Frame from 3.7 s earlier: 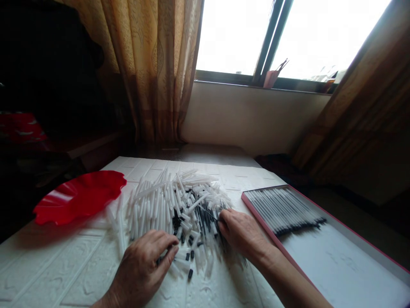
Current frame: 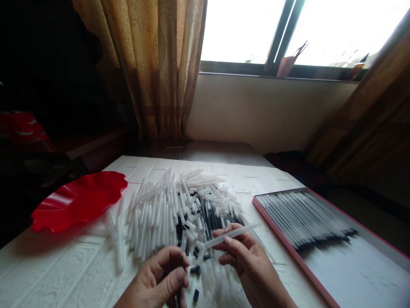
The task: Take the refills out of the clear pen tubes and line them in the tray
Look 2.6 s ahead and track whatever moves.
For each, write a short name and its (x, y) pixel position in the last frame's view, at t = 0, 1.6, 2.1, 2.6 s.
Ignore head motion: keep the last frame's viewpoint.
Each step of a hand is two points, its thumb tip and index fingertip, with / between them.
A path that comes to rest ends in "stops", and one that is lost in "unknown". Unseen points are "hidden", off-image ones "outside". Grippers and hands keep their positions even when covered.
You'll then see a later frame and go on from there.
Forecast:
black pen refill: hidden hidden (156, 256) (156, 272)
clear pen tube: (227, 236) hidden (154, 255) (157, 267)

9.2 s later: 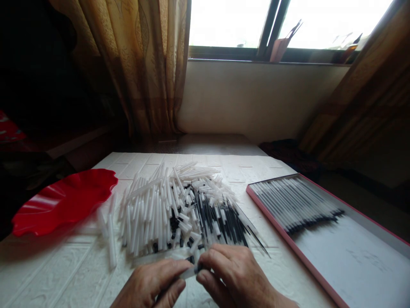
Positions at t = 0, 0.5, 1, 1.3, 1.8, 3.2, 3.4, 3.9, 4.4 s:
black pen refill: (184, 275) (186, 275) (184, 274) (186, 244) (168, 269) (173, 253) (174, 254) (173, 259) (179, 264)
clear pen tube: (185, 275) (187, 275) (186, 273) (186, 244) (168, 269) (173, 253) (174, 254) (173, 259) (179, 264)
small black end plug: hidden hidden hidden hidden hidden (186, 262) (186, 262) (187, 259) (203, 247)
right hand: (199, 267)/(202, 274) (201, 262)/(205, 278) (201, 267)/(199, 272) (219, 243)/(213, 250) outside (199, 258)/(194, 260) (197, 258)/(194, 261) (198, 257)/(195, 259) (205, 250)/(201, 244)

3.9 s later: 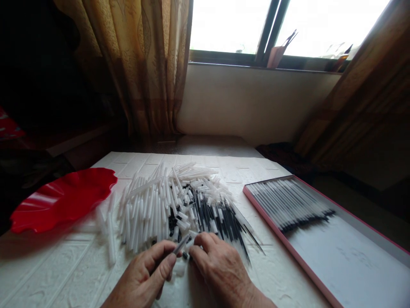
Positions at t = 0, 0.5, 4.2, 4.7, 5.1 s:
black pen refill: (172, 255) (178, 260) (187, 282) (184, 279) (159, 247)
clear pen tube: (172, 255) (178, 260) (187, 282) (184, 279) (159, 247)
small black end plug: (186, 255) (202, 241) (198, 272) (197, 270) (187, 280)
left hand: (177, 256)/(182, 259) (181, 266)/(187, 267) unknown
right hand: (196, 254)/(193, 256) (203, 246)/(199, 241) (198, 285)/(206, 292) (198, 279)/(200, 286) (208, 263)/(201, 270)

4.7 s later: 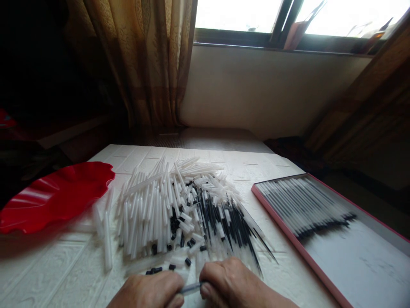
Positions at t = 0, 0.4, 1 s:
black pen refill: (187, 289) (158, 259) (154, 277)
clear pen tube: (187, 289) (158, 259) (154, 277)
small black end plug: (202, 286) (190, 299) outside
right hand: (202, 290)/(204, 297) (215, 278)/(206, 286) (202, 284)/(205, 292)

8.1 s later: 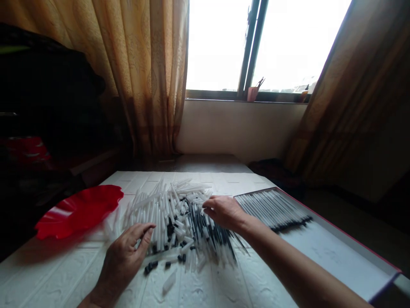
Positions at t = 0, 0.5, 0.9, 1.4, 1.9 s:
black pen refill: hidden hidden hidden (210, 224) (226, 227)
left hand: (152, 230)/(154, 227) (148, 229)/(152, 226) (144, 226)/(148, 225) (153, 229)/(161, 223) (175, 214)/(180, 219)
right hand: (207, 209)/(206, 212) (196, 223)/(196, 218) (206, 225)/(199, 215) (215, 234)/(205, 227) (220, 227)/(209, 224)

